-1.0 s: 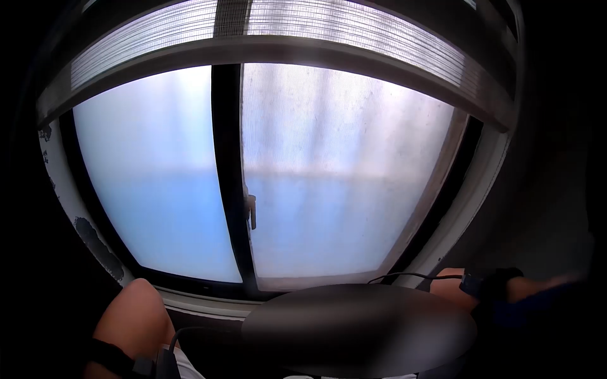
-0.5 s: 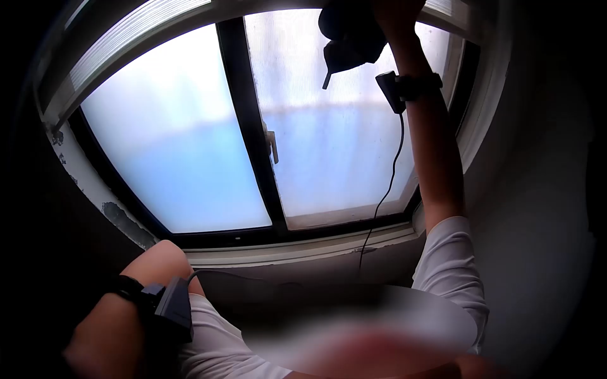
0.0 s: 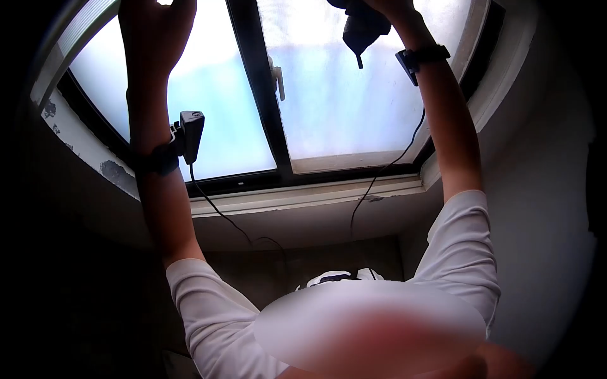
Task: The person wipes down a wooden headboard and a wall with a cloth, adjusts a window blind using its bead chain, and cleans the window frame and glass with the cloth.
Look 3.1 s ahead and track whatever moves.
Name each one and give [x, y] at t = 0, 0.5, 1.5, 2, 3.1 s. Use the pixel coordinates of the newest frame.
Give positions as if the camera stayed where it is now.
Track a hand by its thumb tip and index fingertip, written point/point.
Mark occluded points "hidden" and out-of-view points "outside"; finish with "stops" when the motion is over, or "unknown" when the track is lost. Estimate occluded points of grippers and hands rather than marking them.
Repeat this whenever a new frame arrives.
dark blue cloth: [362, 24] [280, 125] [265, 127] [277, 135] [220, 117]
left hand: outside [282, 140]/[272, 127] [249, 109]/[248, 99] [264, 119]/[258, 116] [197, 138]/[191, 128]
right hand: outside [269, 107]/[269, 87] [275, 131]/[281, 110] [286, 165]/[285, 140] [219, 146]/[229, 120]

